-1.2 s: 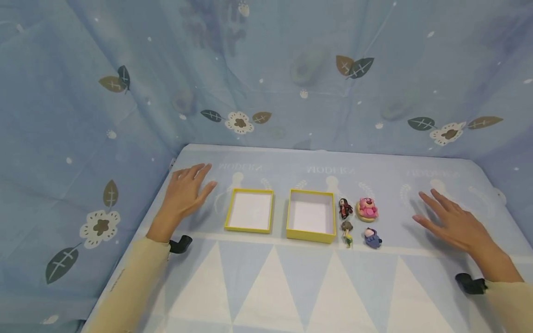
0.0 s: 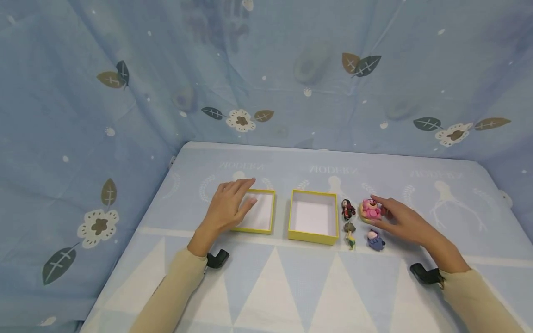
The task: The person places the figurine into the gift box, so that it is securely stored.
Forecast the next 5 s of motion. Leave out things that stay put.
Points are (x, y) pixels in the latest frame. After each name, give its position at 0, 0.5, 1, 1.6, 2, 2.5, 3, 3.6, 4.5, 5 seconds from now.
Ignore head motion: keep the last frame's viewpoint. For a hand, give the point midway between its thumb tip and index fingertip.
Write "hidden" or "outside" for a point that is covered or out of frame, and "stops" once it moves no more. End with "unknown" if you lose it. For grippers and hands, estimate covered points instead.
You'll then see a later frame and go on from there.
pink bear figurine: (371, 209) (371, 209) (371, 209) (371, 209) (371, 209) (371, 210) (371, 210) (373, 206) (340, 206) (328, 210)
left hand: (253, 190) (274, 197) (291, 206) (295, 213) stops
right hand: (370, 211) (368, 208) (368, 206) (370, 208) (369, 210) (370, 210) (371, 210) (372, 207) (338, 207) (326, 210)

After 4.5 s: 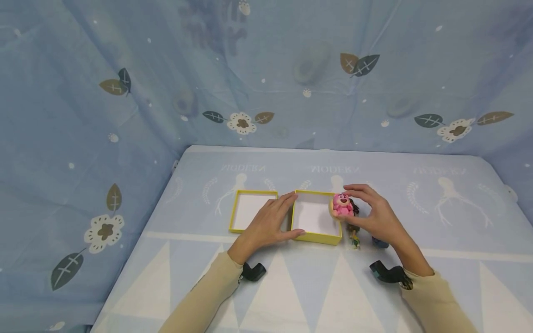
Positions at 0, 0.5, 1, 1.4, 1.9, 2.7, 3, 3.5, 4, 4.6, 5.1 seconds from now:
pink bear figurine: (342, 205) (330, 209) (326, 213) stops
right hand: (340, 206) (328, 210) stops

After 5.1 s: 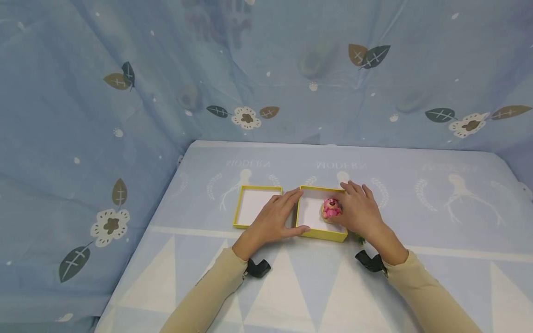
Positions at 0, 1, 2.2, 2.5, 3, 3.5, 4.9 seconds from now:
blue donkey figurine: hidden (386, 238) (387, 233) (385, 232) (386, 230) (385, 229) (384, 221)
right hand: (330, 210) (362, 212) (378, 237) (377, 236) (379, 232) (378, 232) (379, 223)

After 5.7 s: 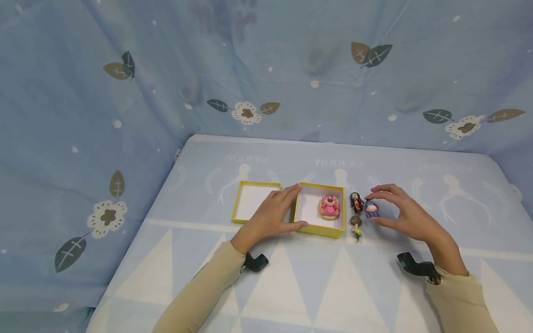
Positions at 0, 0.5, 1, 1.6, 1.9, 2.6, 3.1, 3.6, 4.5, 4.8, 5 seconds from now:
blue donkey figurine: (371, 209) (356, 204) (336, 202) (324, 209) (322, 214) (324, 219) stops
right hand: (367, 212) (351, 206) (332, 203) (320, 213) (319, 218) (322, 222) stops

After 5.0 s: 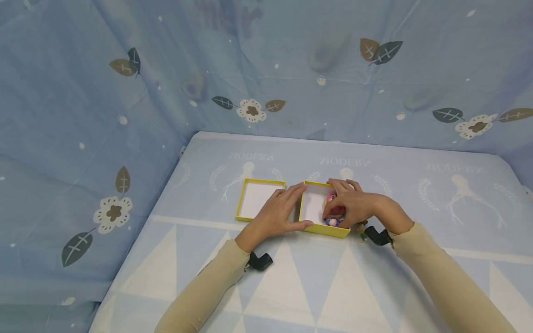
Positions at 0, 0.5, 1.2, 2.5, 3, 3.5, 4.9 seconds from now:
right hand: (330, 225) (329, 224) (329, 224) (325, 220) (342, 208) (356, 205) (351, 205)

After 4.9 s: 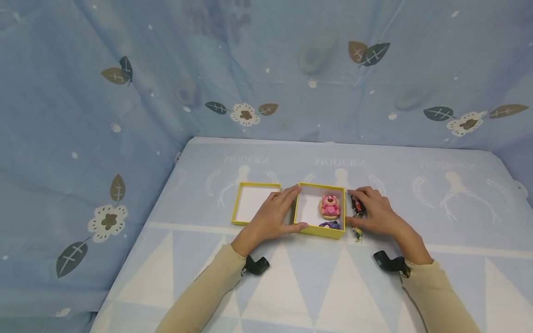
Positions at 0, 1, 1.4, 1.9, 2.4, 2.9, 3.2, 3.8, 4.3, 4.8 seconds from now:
black-haired figurine in red and black: (357, 204) (358, 202) (360, 199) (361, 199) (360, 201) (359, 200) (357, 197) (355, 197) (356, 196) (358, 193)
right hand: (346, 206) (350, 201) (354, 198) (352, 198) (356, 204) (354, 201) (351, 198) stops

